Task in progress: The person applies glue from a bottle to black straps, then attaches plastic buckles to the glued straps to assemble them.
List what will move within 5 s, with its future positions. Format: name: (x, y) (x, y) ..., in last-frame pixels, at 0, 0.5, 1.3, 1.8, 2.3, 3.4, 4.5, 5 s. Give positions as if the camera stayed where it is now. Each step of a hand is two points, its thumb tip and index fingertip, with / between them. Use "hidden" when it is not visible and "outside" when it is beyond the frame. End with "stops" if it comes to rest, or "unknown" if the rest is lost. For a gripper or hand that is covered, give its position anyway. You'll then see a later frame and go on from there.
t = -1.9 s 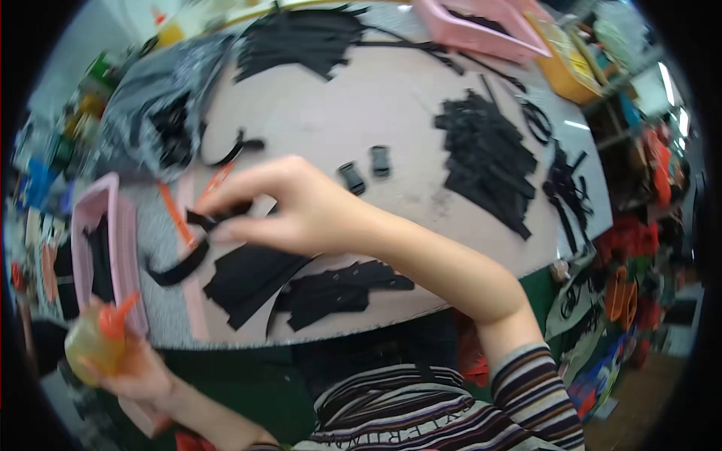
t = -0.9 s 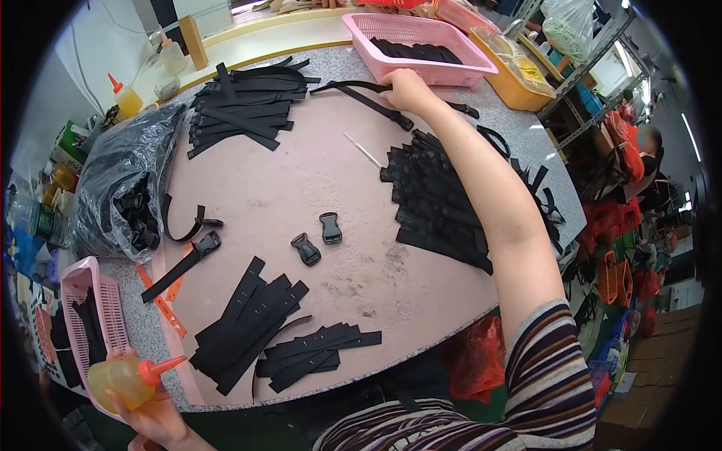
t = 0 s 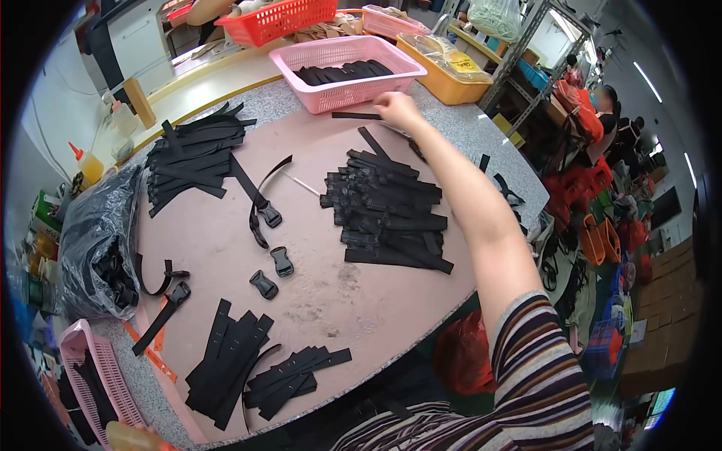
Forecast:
glue bottle with orange nozzle: (133, 440) (146, 421) stops
black strap with buckle: (372, 116) (385, 114) (357, 371) (371, 413) (370, 375) (360, 411) (361, 414) (368, 418)
short black webbing strip: hidden hidden hidden hidden (235, 366) (333, 413) stops
left hand: outside/(122, 424) (158, 416)/(129, 410) (344, 403)/(325, 384) (367, 425)/(358, 415) (248, 353)/(243, 350) (323, 412)/(333, 412) stops
right hand: (374, 108)/(374, 103) (403, 121)/(401, 115) (340, 390)/(339, 378) (386, 429)/(348, 398) (373, 384)/(366, 386) (360, 413)/(350, 417) (358, 420)/(349, 418) (363, 423)/(352, 421)

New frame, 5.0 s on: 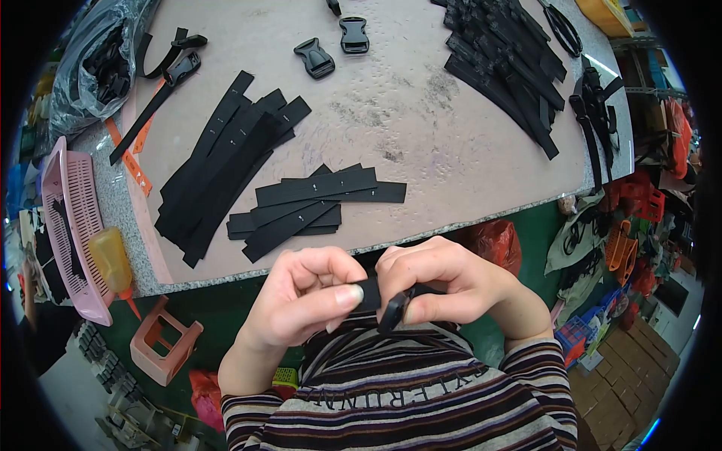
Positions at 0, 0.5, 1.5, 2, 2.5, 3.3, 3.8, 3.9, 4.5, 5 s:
black strap with buckle: (399, 307) (391, 308) (394, 307) (391, 300) (395, 288) (397, 279) (389, 265) (388, 266) (381, 264) (377, 272)
short black webbing strip: (363, 295) (349, 310) (347, 308) (354, 306) (357, 295) (365, 284) (366, 255) stops
left hand: (352, 291)/(362, 292) (361, 318)/(367, 310) (364, 314)/(367, 293) (361, 306)/(369, 299) (359, 291)/(369, 284) (359, 319)/(355, 303) (355, 276)/(342, 264) (358, 275)/(343, 266) (350, 281)/(342, 274) (361, 273)/(345, 263)
right hand: (400, 320)/(384, 309) (398, 318)/(385, 312) (398, 319)/(389, 309) (395, 312)/(389, 301) (398, 302)/(395, 295) (394, 295)/(398, 281) (393, 280)/(398, 264) (389, 281)/(397, 263) (389, 281)/(390, 251) (382, 288)/(389, 261)

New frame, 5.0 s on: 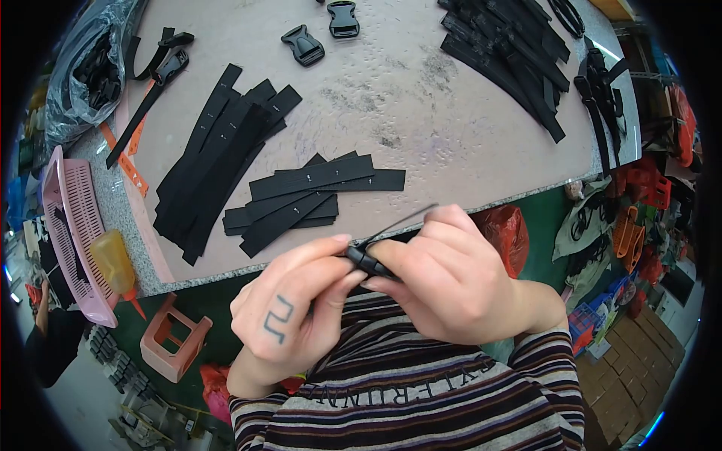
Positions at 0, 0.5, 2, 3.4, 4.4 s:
black strap with buckle: (375, 265) (381, 266) (379, 264) (396, 307) (425, 281)
short black webbing strip: (357, 249) (346, 263) (350, 255) (326, 310) (342, 317)
left hand: (357, 267)/(339, 257) (362, 336)/(325, 284) (355, 283)/(318, 251) (366, 313)/(363, 296) (359, 322)/(347, 313)
right hand: (381, 282)/(386, 254) (380, 287)/(383, 259) (379, 286)/(380, 253) (407, 321)/(383, 305) (429, 280)/(410, 268)

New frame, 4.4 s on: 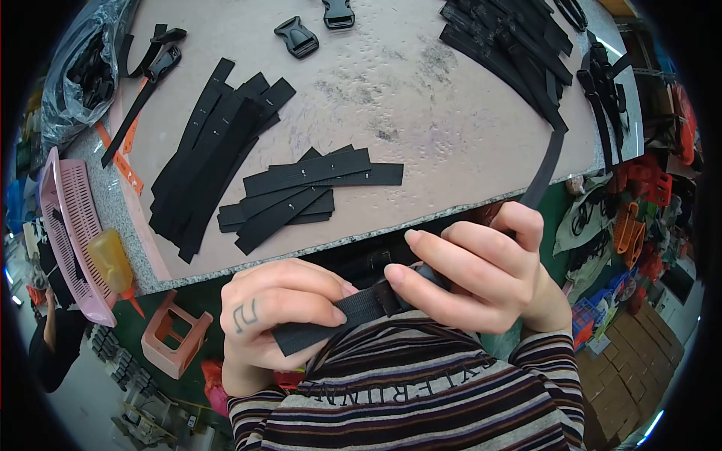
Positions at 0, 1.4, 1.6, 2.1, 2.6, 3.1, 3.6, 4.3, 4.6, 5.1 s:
black strap with buckle: (423, 280) (435, 314) (437, 309) (431, 291) (424, 242) (658, 109) (611, 85) stops
short black webbing strip: (336, 318) (357, 299) (355, 298) (359, 284) (389, 217) hidden hidden hidden hidden hidden
black plastic buckle: (337, 12) (337, 12) (337, 12) (337, 12) (337, 12) (337, 12) (337, 12) (375, 143) (358, 161) (294, 97)
short black webbing strip: hidden hidden hidden hidden hidden hidden hidden (217, 149) (223, 143) (146, 179)
left hand: (355, 323)/(341, 313) (366, 300)/(347, 285) (364, 298)/(346, 284) (370, 278)/(350, 272) (372, 201)/(361, 192) (341, 229)/(341, 191) (359, 257)/(363, 241) (228, 144)/(214, 133) (248, 142)/(225, 130) (135, 188)/(142, 178)
right hand: (428, 279)/(407, 266) (412, 343)/(408, 315) (413, 332)/(403, 308) (407, 303)/(407, 287) (450, 267)/(434, 246) (669, 110)/(667, 94) (470, 47)/(473, 20) (387, 135)/(378, 122) (371, 153)/(361, 143) (298, 89)/(296, 82)

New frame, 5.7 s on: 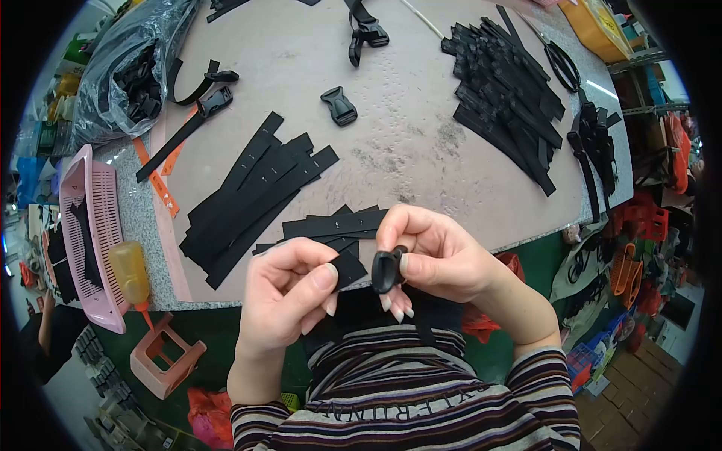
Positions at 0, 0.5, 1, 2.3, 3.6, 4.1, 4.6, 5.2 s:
black plastic buckle: (387, 269) (385, 261) (390, 262) (395, 314) (417, 230) (413, 303) (412, 309) (409, 310)
short black webbing strip: (343, 271) (341, 270) (342, 274) (337, 319) (296, 242) (381, 302) (383, 311) (383, 312)
left hand: (330, 275)/(337, 268) (335, 276)/(336, 265) (340, 281)/(343, 256) (364, 325)/(354, 312) (308, 239)/(300, 228) (372, 300)/(378, 299) (369, 304)/(383, 305) (370, 306)/(383, 310)
right hand: (406, 259)/(385, 254) (381, 275)/(386, 249) (385, 271)/(393, 250) (401, 328)/(382, 305) (436, 241)/(416, 233) (426, 310)/(403, 300) (421, 316)/(406, 294) (422, 321)/(405, 297)

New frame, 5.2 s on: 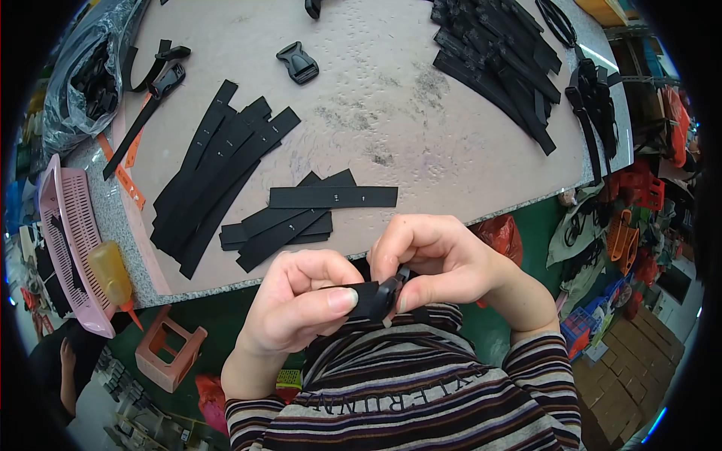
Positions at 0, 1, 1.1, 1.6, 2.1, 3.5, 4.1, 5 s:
black plastic buckle: (389, 294) (383, 308) (381, 312) (381, 300) (370, 293) (352, 272) (359, 291) (388, 324)
short black webbing strip: (357, 299) (340, 310) (336, 315) (346, 303) (371, 312) (347, 247) (347, 269) (333, 314)
left hand: (339, 293)/(357, 295) (358, 318)/(358, 307) (354, 320)/(354, 307) (350, 303)/(358, 299) (347, 303)/(352, 293) (337, 287)/(327, 279) (361, 312)/(318, 262) (365, 331)/(347, 304)
right hand: (403, 309)/(381, 279) (394, 309)/(382, 292) (396, 320)/(382, 299) (391, 311)/(382, 288) (381, 296)/(373, 286) (366, 289)/(367, 265) (380, 304)/(376, 277) (408, 338)/(394, 309)

